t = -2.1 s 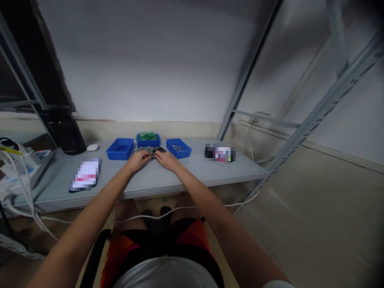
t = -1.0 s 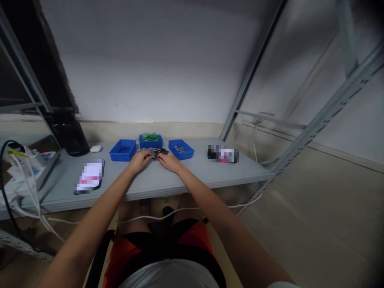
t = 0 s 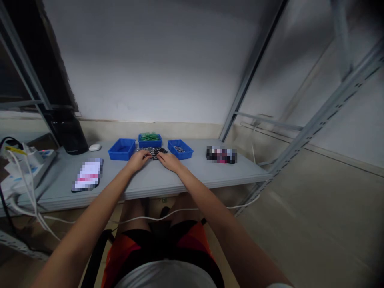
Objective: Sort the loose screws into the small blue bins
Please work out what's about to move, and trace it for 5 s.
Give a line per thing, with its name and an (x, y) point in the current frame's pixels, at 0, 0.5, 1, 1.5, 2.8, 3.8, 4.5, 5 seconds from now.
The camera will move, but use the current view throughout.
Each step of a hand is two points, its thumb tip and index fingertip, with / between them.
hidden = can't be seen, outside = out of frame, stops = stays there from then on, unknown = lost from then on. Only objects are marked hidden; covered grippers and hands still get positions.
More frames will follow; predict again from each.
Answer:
right hand: (158, 157)/(157, 157) (158, 155)/(156, 155) (157, 158)/(155, 158) (158, 155)/(156, 155) (158, 157)/(156, 157) (158, 157)/(156, 154) (167, 147)/(169, 136) (161, 154)/(157, 153)

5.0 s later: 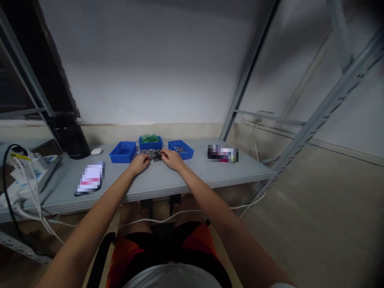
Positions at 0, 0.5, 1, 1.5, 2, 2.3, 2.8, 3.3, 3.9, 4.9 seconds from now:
single small screw: (201, 146) (194, 144) (195, 146) (163, 141) hidden hidden hidden hidden hidden hidden
right hand: (162, 155)/(158, 154) (195, 145)/(194, 144) (197, 149)/(196, 148) (165, 144)/(161, 142) (155, 159)/(152, 160) (156, 161)/(152, 161) (154, 156)/(149, 156) (154, 154)/(153, 152) (153, 158)/(152, 158) (155, 152)/(154, 154)

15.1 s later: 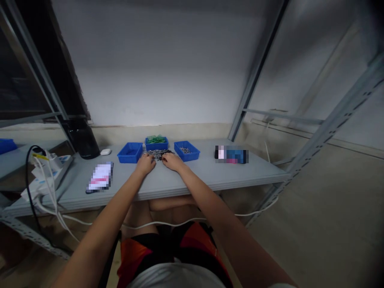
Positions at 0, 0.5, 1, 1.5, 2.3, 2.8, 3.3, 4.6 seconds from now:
left hand: (154, 161)/(154, 159) (150, 159)/(152, 159) (148, 160)/(152, 157) (144, 159)/(145, 156) (147, 158)/(151, 151) (151, 158)/(157, 152) (153, 158)/(158, 153) (158, 156)/(159, 155)

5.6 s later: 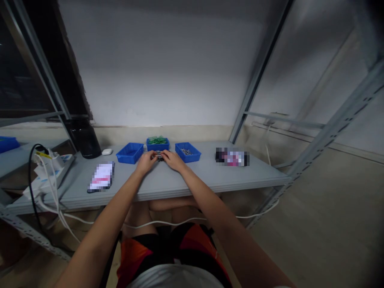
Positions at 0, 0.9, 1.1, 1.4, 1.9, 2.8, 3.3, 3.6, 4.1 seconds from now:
right hand: (162, 155)/(159, 155) (164, 154)/(161, 154) (163, 154)/(161, 154) (166, 156)/(161, 155) (166, 157)/(160, 158) (173, 149)/(170, 147) (180, 151)/(180, 149) (177, 147)/(178, 147) (164, 157)/(164, 157)

